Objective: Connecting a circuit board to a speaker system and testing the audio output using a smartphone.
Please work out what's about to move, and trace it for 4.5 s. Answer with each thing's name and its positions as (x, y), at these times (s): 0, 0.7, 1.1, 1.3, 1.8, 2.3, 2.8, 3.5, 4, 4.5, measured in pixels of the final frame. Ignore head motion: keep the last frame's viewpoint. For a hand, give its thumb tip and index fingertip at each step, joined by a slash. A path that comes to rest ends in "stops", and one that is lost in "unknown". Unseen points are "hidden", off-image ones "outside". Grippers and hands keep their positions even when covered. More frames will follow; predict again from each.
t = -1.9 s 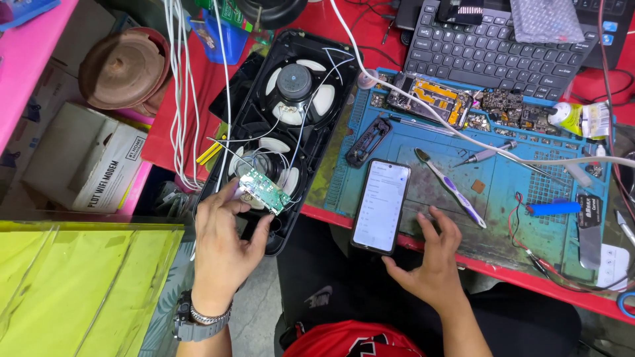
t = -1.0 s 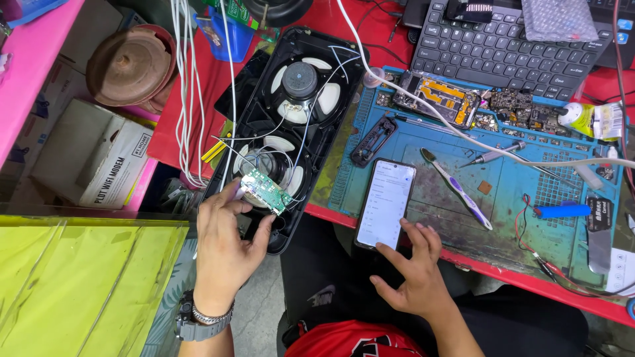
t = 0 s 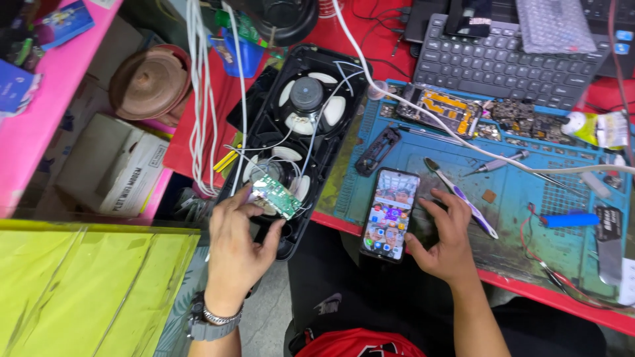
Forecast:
right hand: (408, 234)/(420, 202) (407, 235)/(420, 203) (401, 240)/(406, 212) (393, 246)/(401, 212) (394, 247)/(404, 205) (393, 254)/(396, 221) (397, 269)/(393, 230) (396, 261)/(395, 225) (409, 231)/(432, 201) (365, 215)/(422, 183)

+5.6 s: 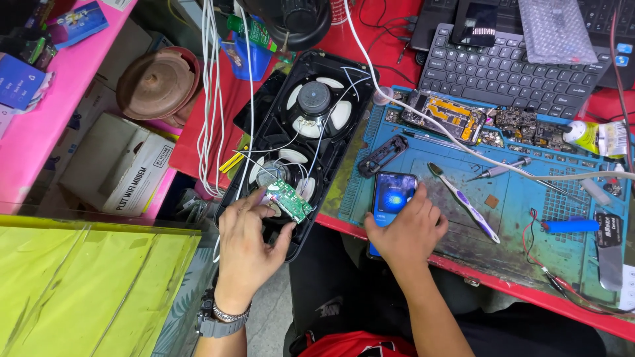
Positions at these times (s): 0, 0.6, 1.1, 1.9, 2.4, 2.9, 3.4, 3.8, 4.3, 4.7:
green circuit board: (290, 201) (286, 200) (286, 199) (285, 199) (285, 198) (286, 200) (284, 199) (275, 195) (255, 180) (253, 179)
black smartphone with lit screen: (393, 211) (402, 221) (408, 226) stops
left hand: (291, 225)/(270, 216) (288, 225)/(266, 216) (289, 224)/(267, 215) (289, 222)/(266, 215) (288, 222)/(266, 214) (289, 223)/(267, 215) (287, 223)/(264, 215) (279, 222)/(253, 213) (255, 207)/(222, 191) (253, 205)/(221, 189)
right hand: (369, 214)/(424, 185) (389, 240)/(419, 186) (414, 200)/(415, 202) (423, 206)/(417, 199) (424, 207)/(420, 200) (432, 210)/(428, 200) stops

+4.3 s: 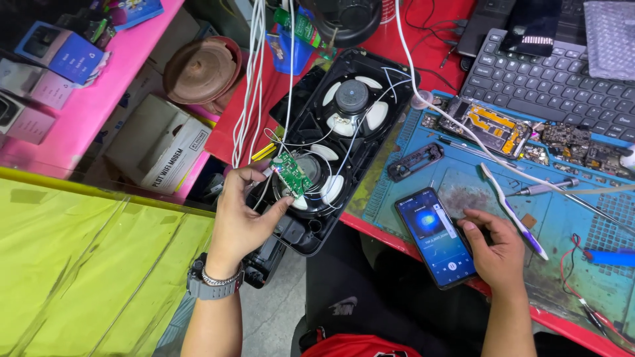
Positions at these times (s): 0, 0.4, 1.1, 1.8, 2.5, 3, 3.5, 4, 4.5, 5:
green circuit board: (292, 174) (290, 172) (290, 172) (275, 179) (252, 183) (291, 216) (339, 263) (357, 285) (372, 297) (376, 298)
left hand: (289, 200)/(259, 181) (287, 198)/(258, 179) (281, 194)/(256, 175) (263, 190)/(248, 170) (233, 204)/(226, 167) (265, 240)/(258, 193) (309, 287)/(307, 234) (331, 305)/(325, 260) (348, 317)/(346, 274) (354, 322)/(352, 277)
right hand: (468, 224)/(467, 213) (467, 224)/(467, 212) (467, 224)/(467, 212) (467, 223)/(468, 211) (466, 223)/(467, 211) (466, 224)/(467, 212) (471, 223)/(468, 211) (466, 257)/(465, 226) (448, 250)/(463, 218) (411, 238)/(447, 205)

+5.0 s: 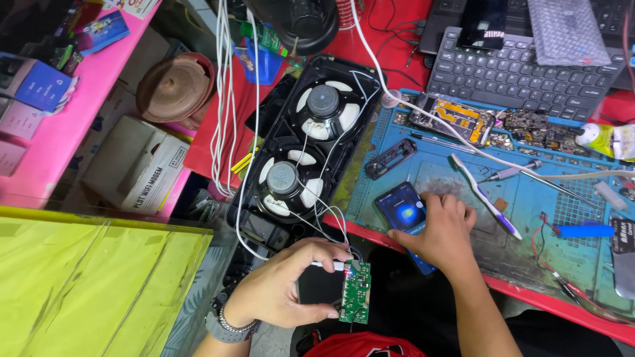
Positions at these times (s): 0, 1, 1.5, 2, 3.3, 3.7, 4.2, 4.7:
green circuit board: (355, 292) (359, 295) (356, 296) (359, 290) (358, 298) (353, 302) (349, 305) (338, 308)
black smartphone with lit screen: (413, 224) (411, 225) (405, 225) (407, 225) (408, 226) (426, 234) stops
left hand: (336, 318)/(331, 274) (341, 319)/(335, 280) (338, 322)/(334, 277) (337, 317)/(338, 280) (340, 320)/(335, 280) (333, 325)/(330, 280) (324, 329)/(322, 279) (308, 333)/(304, 283)
right hand: (392, 232)/(423, 197) (397, 231)/(424, 204) (387, 231)/(426, 203) (389, 225)/(429, 203) (389, 230)/(425, 198) (332, 272)/(330, 264) (284, 281)/(283, 271) (292, 290)/(291, 279)

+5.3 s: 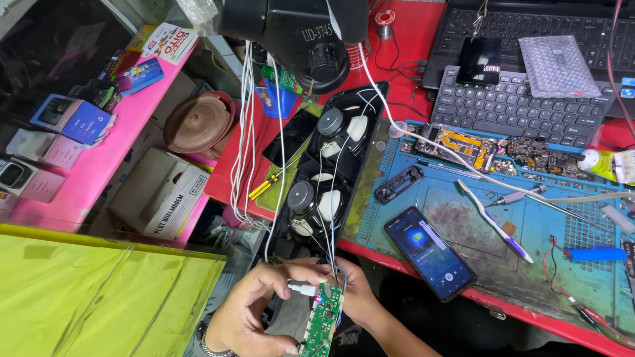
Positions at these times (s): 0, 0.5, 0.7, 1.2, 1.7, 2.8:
green circuit board: (323, 320) (321, 325) (321, 326) (315, 321) (308, 316) (286, 299)
left hand: (296, 348)/(284, 299) (290, 352)/(283, 305) (292, 353)/(285, 306) (288, 347)/(278, 301) (284, 342)/(270, 296) (262, 327)/(240, 281)
right hand: (315, 276)/(310, 265) (314, 279)/(312, 268) (315, 279)/(311, 268) (321, 273)/(315, 272) (318, 276)/(315, 273) (316, 276)/(315, 278)

